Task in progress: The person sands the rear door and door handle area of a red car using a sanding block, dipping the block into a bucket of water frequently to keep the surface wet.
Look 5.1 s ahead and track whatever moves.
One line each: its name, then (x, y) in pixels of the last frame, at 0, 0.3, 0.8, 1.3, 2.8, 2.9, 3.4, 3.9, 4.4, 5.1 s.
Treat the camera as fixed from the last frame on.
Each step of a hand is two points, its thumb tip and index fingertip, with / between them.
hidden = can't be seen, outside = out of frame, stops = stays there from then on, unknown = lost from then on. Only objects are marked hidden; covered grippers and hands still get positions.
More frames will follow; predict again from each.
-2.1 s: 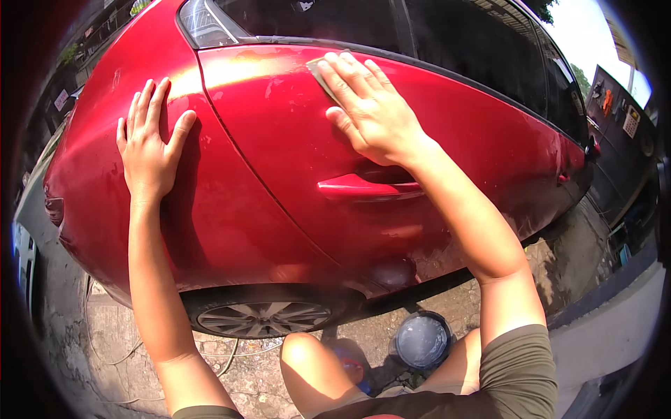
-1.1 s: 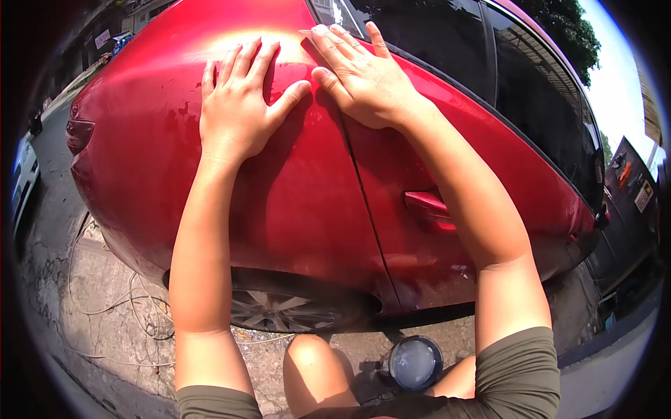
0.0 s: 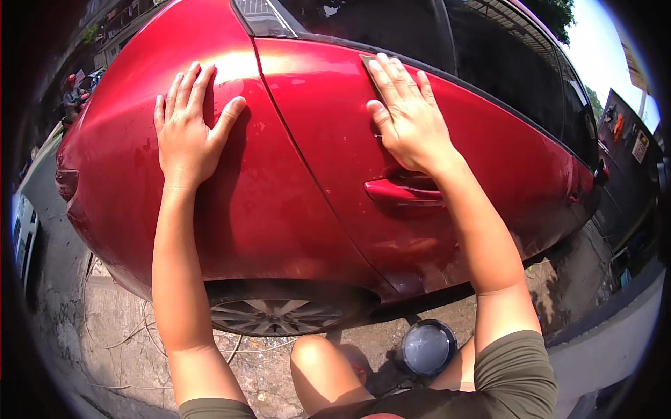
sanding block wrapped in grey sandpaper: (375, 71) (289, 57) (288, 80) (480, 119) (304, 113) (282, 113) (265, 100) (340, 115) (291, 118) (426, 335)
left hand: (243, 103)/(210, 67) (244, 102)/(214, 68) (231, 105)/(208, 70) (215, 97)/(196, 65) (238, 95)/(214, 65) (234, 96)/(211, 67) (236, 98)/(210, 72) (226, 96)/(202, 66) (211, 99)/(191, 70) (517, 199)/(531, 167)
right hand: (374, 108)/(380, 68) (291, 87)/(305, 46) (300, 111)/(312, 66) (479, 132)/(496, 113) (363, 160)/(342, 117) (345, 158)/(323, 115) (289, 141)/(274, 94) (357, 154)/(343, 108) (314, 151)/(296, 105) (428, 335)/(426, 327)

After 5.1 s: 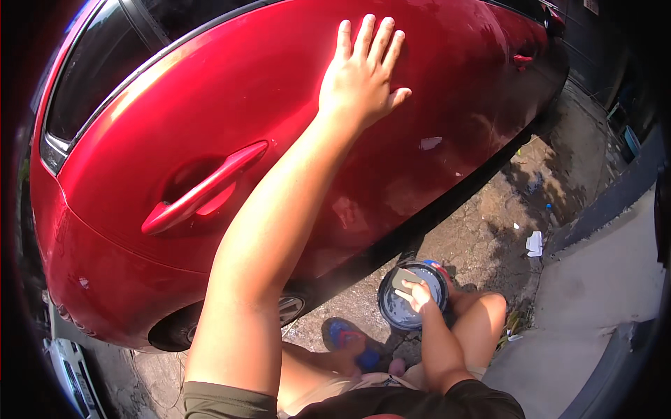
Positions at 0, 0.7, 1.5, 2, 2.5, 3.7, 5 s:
sanding block wrapped in grey sandpaper: (406, 281) (388, 247) (412, 296) (377, 147) (302, 159) (295, 103) (328, 128)
left hand: (402, 91)/(396, 39) (313, 218)/(328, 174) (315, 275)/(339, 262) (174, 255)/(149, 227) (151, 282)/(114, 260) (148, 288)/(111, 265) (143, 276)/(110, 258)
right hand: (406, 281)/(403, 271) (396, 257)/(394, 245) (417, 298)/(419, 292) (360, 181)/(372, 151) (276, 205)/(280, 163) (283, 161)/(277, 116) (281, 175)/(314, 132)

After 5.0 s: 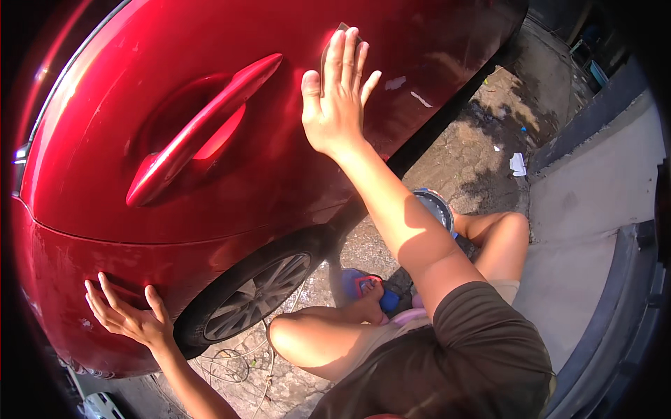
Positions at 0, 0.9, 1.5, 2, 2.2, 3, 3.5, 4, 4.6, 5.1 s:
sanding block wrapped in grey sandpaper: (335, 46) (276, 129) (357, 70) (293, 109) (374, 75) (303, 203) (391, 146) (386, 155) (339, 222) (412, 207)
left hand: (141, 274)/(97, 268) (203, 156)/(153, 149) (200, 150)/(149, 144) unknown
right hand: (287, 103)/(318, 53) (301, 107)/(327, 61) (349, 84)/(379, 58) (323, 95)/(348, 54) (315, 128)/(341, 86) (333, 167)/(361, 145) (366, 162)/(385, 151) (367, 172)/(383, 162) (347, 217)/(343, 207) (410, 209)/(410, 204)

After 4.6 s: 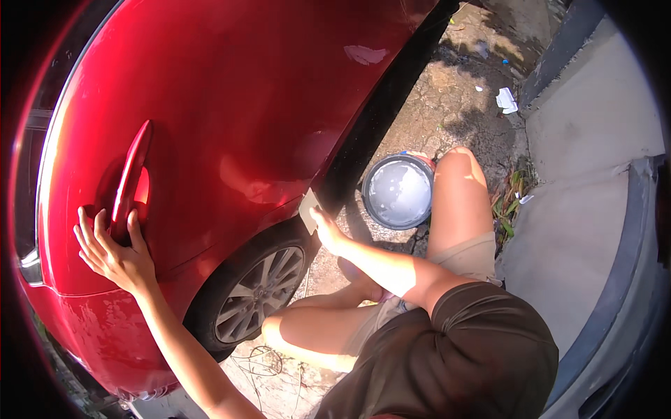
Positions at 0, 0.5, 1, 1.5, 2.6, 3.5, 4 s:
sanding block wrapped in grey sandpaper: (309, 211) (392, 172) (407, 190) (185, 157) hidden hidden hidden
left hand: (132, 207)/(103, 207) (414, 305)/(429, 286) (383, 343)/(405, 329) (155, 194)/(132, 178) (142, 169)/(125, 181) (134, 166)/(119, 173) (119, 176)/(96, 168)
right hand: (312, 205)/(311, 194) (390, 175)/(390, 169) (410, 191)/(406, 188) (190, 173)/(189, 129) (225, 78)/(263, 22) (280, 37)/(319, 10) (280, 90)/(318, 47)

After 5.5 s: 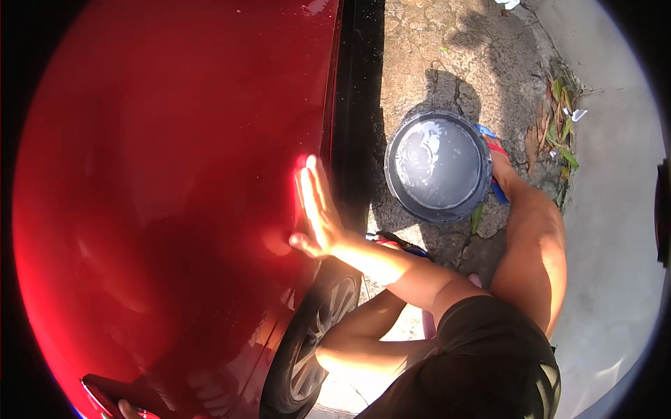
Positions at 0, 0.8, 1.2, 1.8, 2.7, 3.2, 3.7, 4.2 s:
sanding block wrapped in grey sandpaper: (300, 189) (326, 110) (321, 186) (318, 198) (314, 213) (312, 220) (300, 247) (312, 162)
left hand: (118, 396)/(93, 382) (122, 402)/(104, 389) (118, 403)/(117, 394) (115, 395)/(89, 385) (100, 391)/(93, 384) (98, 389)/(91, 385) (98, 392)/(91, 388) (96, 397)/(90, 393)
right hand: (289, 225)/(312, 165) (305, 122)/(336, 83) (301, 203)/(329, 144) (309, 136)/(333, 119) (295, 233)/(322, 207) (298, 228)/(323, 201) (283, 265)/(311, 227) (287, 207)/(317, 171)

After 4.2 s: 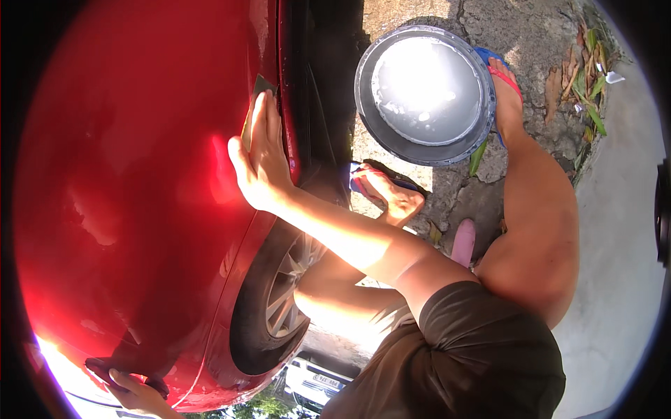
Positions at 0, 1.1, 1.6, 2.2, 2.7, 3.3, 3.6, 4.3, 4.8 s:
sanding block wrapped in grey sandpaper: (258, 105) (209, 58) (169, 213) hidden (120, 331) (122, 337) (50, 308) hidden hidden
left hand: (108, 372)/(104, 370) (439, 264)/(434, 256) (446, 292)/(451, 274) (453, 237)/(455, 222) (476, 240)/(481, 219) (476, 233)/(481, 204) (473, 228)/(471, 200) (463, 229)/(468, 212) (450, 237)/(457, 222)
right hand: (232, 161)/(267, 113) (185, 61)/outside (161, 209)/(135, 137) unknown

